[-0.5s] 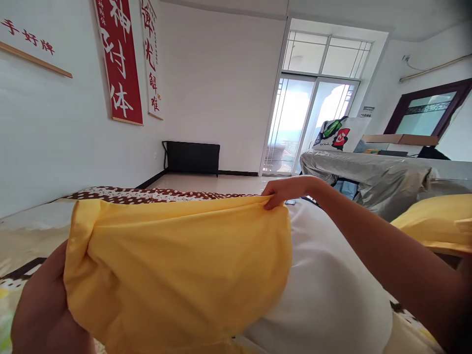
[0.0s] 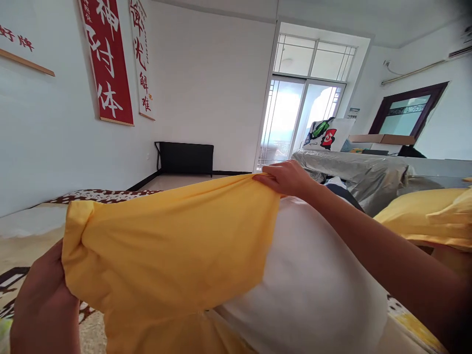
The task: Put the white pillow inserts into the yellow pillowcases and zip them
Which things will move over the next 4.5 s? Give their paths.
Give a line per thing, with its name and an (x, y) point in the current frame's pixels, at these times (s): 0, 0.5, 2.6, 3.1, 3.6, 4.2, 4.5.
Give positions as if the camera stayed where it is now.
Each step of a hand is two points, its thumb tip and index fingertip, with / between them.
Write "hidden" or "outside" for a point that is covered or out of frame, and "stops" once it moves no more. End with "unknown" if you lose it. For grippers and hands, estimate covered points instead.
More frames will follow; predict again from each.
yellow pillowcase: (173, 261) (198, 292) (146, 284) (180, 275) (191, 265) (190, 273) (191, 272)
white pillow insert: (310, 280) (265, 264) (270, 279) (275, 253) (252, 237) stops
right hand: (254, 177)/(271, 184) (234, 233)/(229, 220) (262, 212)/(262, 215) (277, 201)/(277, 203) (233, 263)/(236, 267) (256, 251)/(262, 254) (231, 236)/(236, 238)

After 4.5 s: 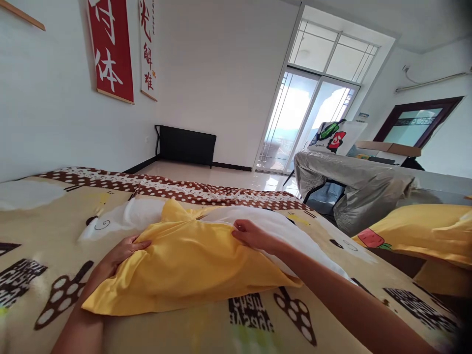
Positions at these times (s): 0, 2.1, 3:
yellow pillowcase: (188, 264) (229, 210) (231, 207)
white pillow insert: (277, 231) hidden (243, 273)
left hand: (154, 246)/(157, 237) (190, 237)/(190, 242) (241, 230)/(241, 213)

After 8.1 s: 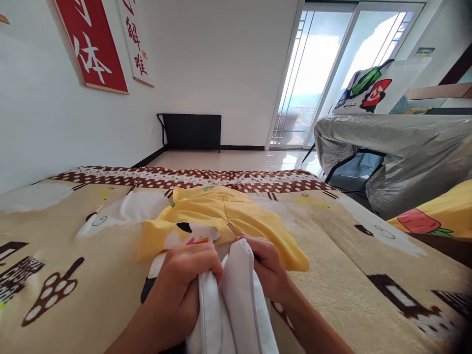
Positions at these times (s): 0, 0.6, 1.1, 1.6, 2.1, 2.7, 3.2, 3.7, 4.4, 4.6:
yellow pillowcase: (225, 216) (225, 216) (225, 216) (227, 218) (227, 215) (227, 220) (226, 218) (231, 223) (232, 207) (227, 198)
white pillow insert: (225, 300) (214, 305) (208, 282) (209, 283) (203, 289) (198, 310) (203, 306) (216, 290) (224, 266) (228, 258)
left hand: (209, 267)/(209, 293) (224, 245)/(212, 267) (206, 223)/(196, 234) (178, 222)/(187, 230) (192, 233)/(199, 223) (199, 242)/(206, 240) (189, 230)/(193, 225) (179, 215)/(182, 209) (177, 214)/(181, 215) (172, 212)/(174, 212)
right hand: (235, 249)/(251, 267) (239, 253)/(230, 247) (211, 308)/(206, 258) (217, 321)/(209, 305) (215, 326)/(208, 326) (210, 353)/outside (228, 322)/(228, 335) (231, 269)/(227, 274) (252, 234)/(246, 236) (262, 225)/(256, 227)

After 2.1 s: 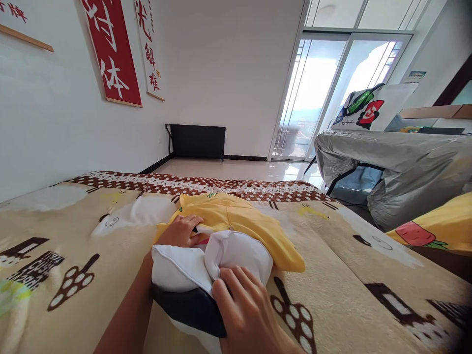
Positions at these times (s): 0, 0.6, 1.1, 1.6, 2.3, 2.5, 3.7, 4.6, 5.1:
yellow pillowcase: (232, 218) (232, 222) (231, 221) (236, 223) (237, 209) (232, 202) (231, 190) (231, 217) (225, 222)
white pillow insert: (214, 275) (211, 288) (214, 288) (222, 282) (229, 263) (232, 256) (263, 239) (229, 275) (226, 287)
left hand: (201, 233)/(206, 225) (208, 240)/(213, 239) (197, 231)/(201, 227) (191, 215)/(194, 210) (189, 214)/(193, 215) (184, 213)/(186, 213) (219, 232)/(215, 221) (225, 240)/(221, 259) (254, 275)/(260, 266)
right hand: (224, 303)/(218, 304) (222, 317)/(224, 345) (234, 302)/(235, 310) (236, 265)/(232, 268) (255, 235)/(249, 237) (264, 228)/(258, 230) unknown

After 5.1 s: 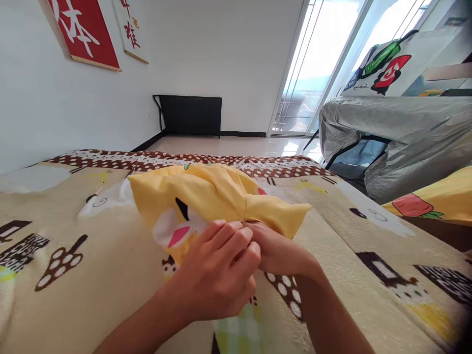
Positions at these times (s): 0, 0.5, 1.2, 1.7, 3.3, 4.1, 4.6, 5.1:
yellow pillowcase: (214, 200) (226, 204) (212, 197) (192, 167) (86, 319) outside hidden (311, 208)
white pillow insert: (217, 266) (211, 282) (205, 257) (227, 299) (187, 248) (172, 257) (215, 239) (247, 227)
left hand: (247, 258)/(255, 248) (215, 227)/(230, 205) (186, 214)/(204, 204) (144, 240)/(153, 224) (80, 184)/(92, 160) (107, 166)/(131, 161) unknown
right hand: (238, 246)/(236, 249) (233, 266)/(222, 257) (225, 230)/(218, 227) (231, 168)/(226, 203) (119, 263)/(107, 248) (136, 229)/(126, 216) unknown

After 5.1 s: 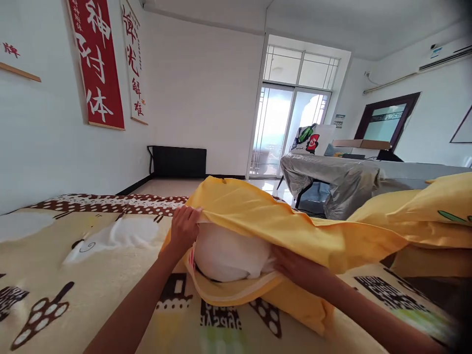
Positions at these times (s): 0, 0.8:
yellow pillowcase: (265, 231) (253, 251)
white pillow insert: (230, 254) (242, 219)
left hand: (195, 216)/(203, 213) (188, 156)/(188, 161)
right hand: (277, 266)/(273, 254) (332, 209)/(331, 215)

